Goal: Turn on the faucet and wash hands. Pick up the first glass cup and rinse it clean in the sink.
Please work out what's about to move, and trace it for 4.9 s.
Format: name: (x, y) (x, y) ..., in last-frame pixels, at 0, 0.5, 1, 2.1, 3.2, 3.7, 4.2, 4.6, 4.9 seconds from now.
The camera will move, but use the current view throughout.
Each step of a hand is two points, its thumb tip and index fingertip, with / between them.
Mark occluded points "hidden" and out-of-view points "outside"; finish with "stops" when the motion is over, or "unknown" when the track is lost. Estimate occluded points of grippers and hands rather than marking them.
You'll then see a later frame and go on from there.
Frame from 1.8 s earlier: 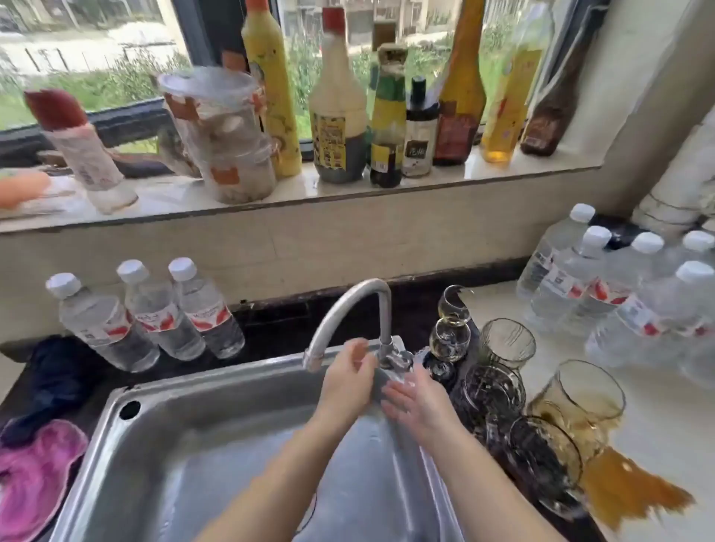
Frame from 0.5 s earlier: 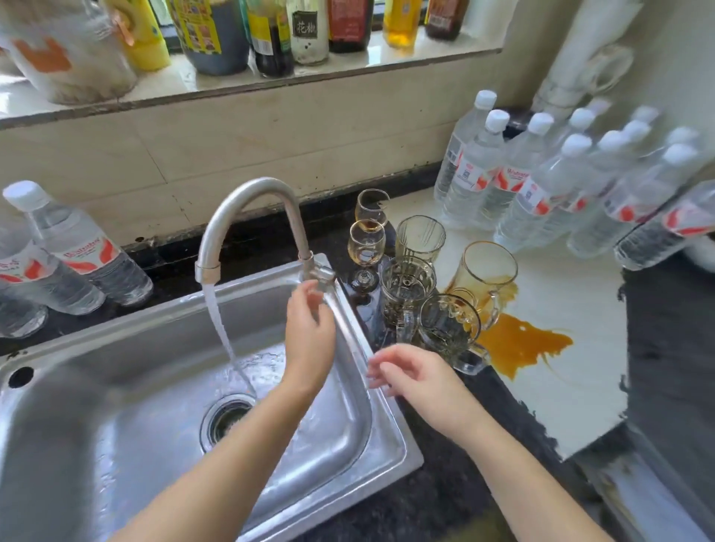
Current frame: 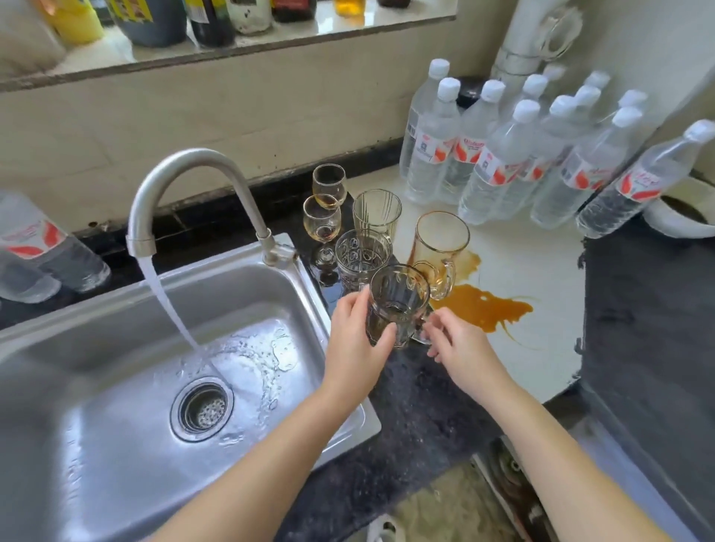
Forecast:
clear glass mug with handle: (397, 304) (266, 357) (178, 354) (158, 353) (155, 348) (140, 331) (151, 334) (153, 331) (154, 337)
left hand: (393, 322)/(372, 282) (229, 360)/(257, 358) (140, 350)/(160, 355) (125, 344)/(158, 349) (131, 337)/(157, 343) (126, 331)/(152, 330) (124, 328)/(149, 332) (134, 323)/(167, 328) (133, 325)/(165, 328)
right hand: (425, 325)/(423, 329) (304, 358)/(310, 381) (175, 303)/(164, 313) (180, 353)/(167, 357) (165, 347)/(161, 354) (130, 322)/(122, 322) (180, 336)/(172, 338) (157, 325)/(154, 330) (178, 331)/(170, 333)

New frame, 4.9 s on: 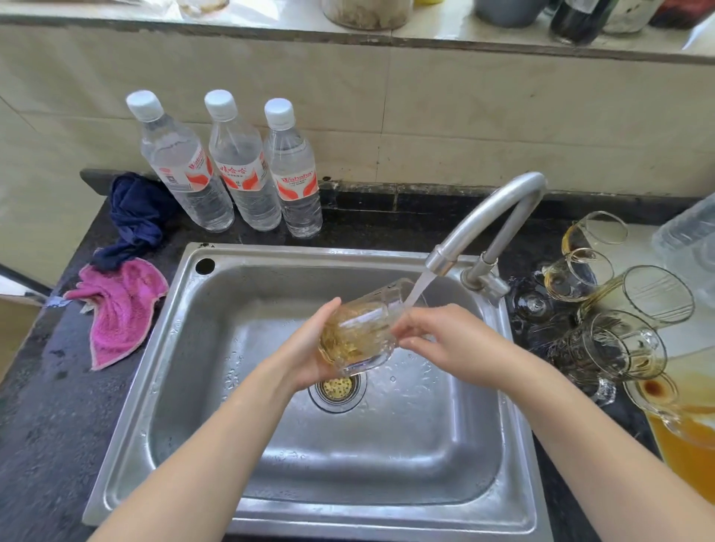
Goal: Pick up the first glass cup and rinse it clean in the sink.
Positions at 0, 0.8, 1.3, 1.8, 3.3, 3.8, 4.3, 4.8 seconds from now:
clear glass mug with handle: (366, 327) (367, 322) (366, 326) (373, 351) (369, 334) (376, 332) (370, 346) (375, 331)
left hand: (345, 300)/(369, 317) (339, 299)/(365, 314) (341, 296)/(361, 313) (355, 315)/(375, 337) (338, 297)/(357, 298) (340, 283)/(349, 329) (346, 301)/(356, 321) (339, 287)/(359, 295)
right hand: (399, 339)/(387, 335) (374, 325)/(360, 317) (379, 355)/(369, 343) (361, 361)/(335, 341) (335, 323)/(315, 338) (342, 308)/(325, 314) (334, 349)/(341, 354) (345, 323)/(330, 334)

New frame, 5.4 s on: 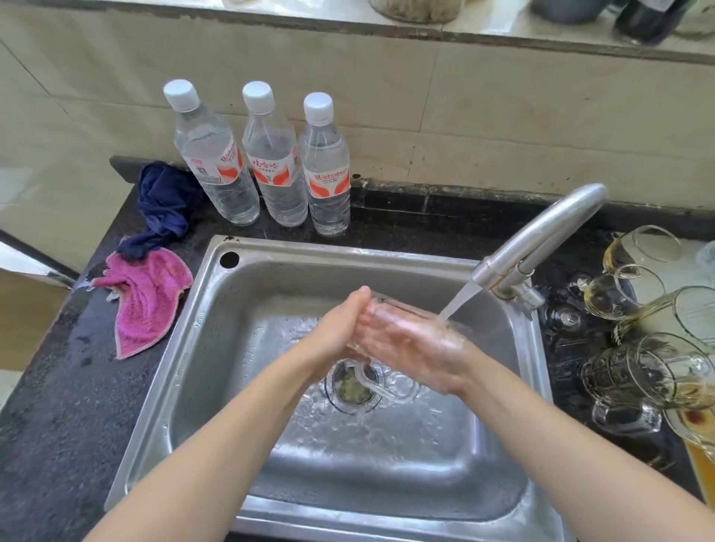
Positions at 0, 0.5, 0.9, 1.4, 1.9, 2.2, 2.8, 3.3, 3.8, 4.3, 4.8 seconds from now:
clear glass mug with handle: (408, 341) (407, 340) (411, 338) (416, 323) (415, 334) (419, 329) (400, 322) (393, 330) (392, 330) (398, 323) (403, 322)
left hand: (369, 288)/(392, 322) (381, 287)/(395, 313) (385, 284)/(398, 307) (386, 269)/(401, 278) (386, 281)/(401, 311) (384, 281)/(412, 308) (364, 288)/(388, 302) (368, 299)/(382, 307) (363, 300)/(372, 315) (370, 300)/(392, 317) (367, 297)/(387, 309)
right hand: (374, 329)/(347, 323) (370, 330)/(357, 324) (376, 318)/(363, 307) (378, 300)/(360, 296) (378, 330)/(369, 340) (386, 320)/(363, 309) (413, 329)/(395, 317) (405, 337)/(397, 333) (424, 358)/(409, 350) (427, 331)/(416, 330) (418, 317)/(412, 309)

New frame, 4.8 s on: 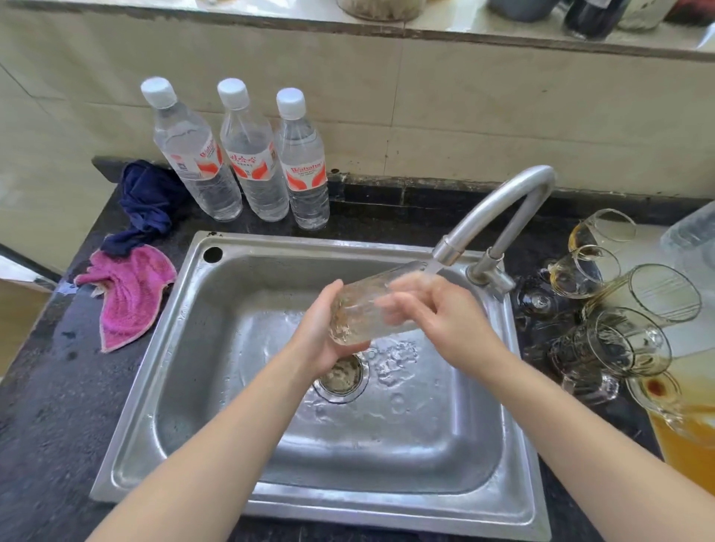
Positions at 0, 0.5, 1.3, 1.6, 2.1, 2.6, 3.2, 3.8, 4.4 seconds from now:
clear glass mug with handle: (378, 305) (373, 317) (405, 307) (409, 304) (409, 321) (409, 303) (429, 311) (412, 314) (400, 304)
left hand: (344, 285)/(364, 296) (353, 286)/(366, 302) (401, 267)/(398, 249) (427, 310)/(379, 278) (401, 281)/(411, 285) (420, 288)/(401, 273) (425, 311)/(408, 266) (392, 268)/(411, 274) (387, 273)/(404, 283)
right hand: (389, 298)/(383, 291) (398, 348)/(386, 339) (425, 282)/(405, 293) (447, 290)/(445, 317) (449, 289)/(462, 316) (428, 292)/(411, 289) (461, 278)/(404, 282) (442, 268)/(402, 270) (397, 273)/(396, 279)

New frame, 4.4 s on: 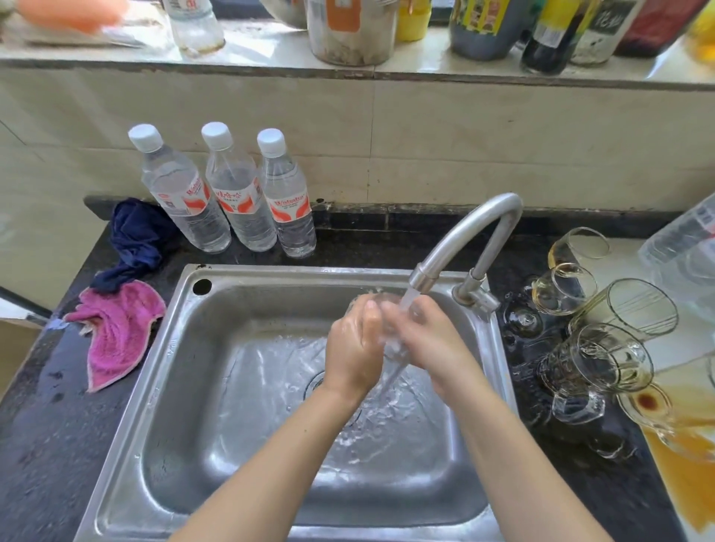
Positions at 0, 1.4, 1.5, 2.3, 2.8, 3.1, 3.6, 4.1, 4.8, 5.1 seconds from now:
clear glass mug with handle: (383, 330) (376, 322) (384, 325) (381, 322) (402, 361) (374, 358) (363, 308) (381, 316) (373, 318) (391, 346)
left hand: (368, 300)/(388, 309) (362, 296)/(387, 298) (368, 290)/(400, 300) (384, 299)/(368, 297) (413, 285)/(397, 309) (404, 301)/(396, 305) (375, 291)/(360, 285) (416, 319)/(355, 271) (384, 357)/(364, 307) (384, 381)/(372, 322)
right hand: (379, 299)/(379, 305) (378, 327)/(379, 294) (396, 319)/(380, 308) (416, 287)/(418, 323) (419, 299)/(425, 336) (394, 321)/(391, 356) (386, 279)/(376, 311) (417, 303)/(412, 332) (408, 313)/(399, 343) (413, 364)/(403, 392)

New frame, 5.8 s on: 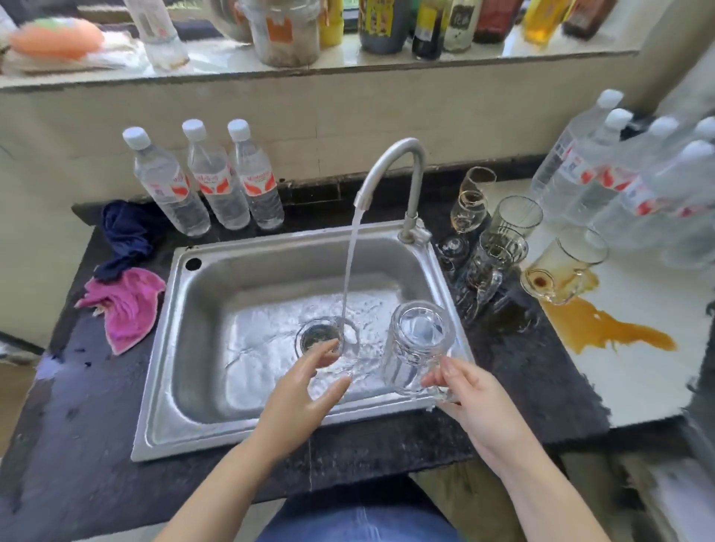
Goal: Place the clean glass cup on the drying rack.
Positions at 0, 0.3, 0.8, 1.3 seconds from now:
clear glass mug with handle: (417, 346) (464, 414) outside hidden
left hand: (348, 381)/(342, 339) (372, 399)/(377, 354) outside unknown
right hand: (441, 357)/(424, 385) (489, 440)/(455, 459) outside unknown

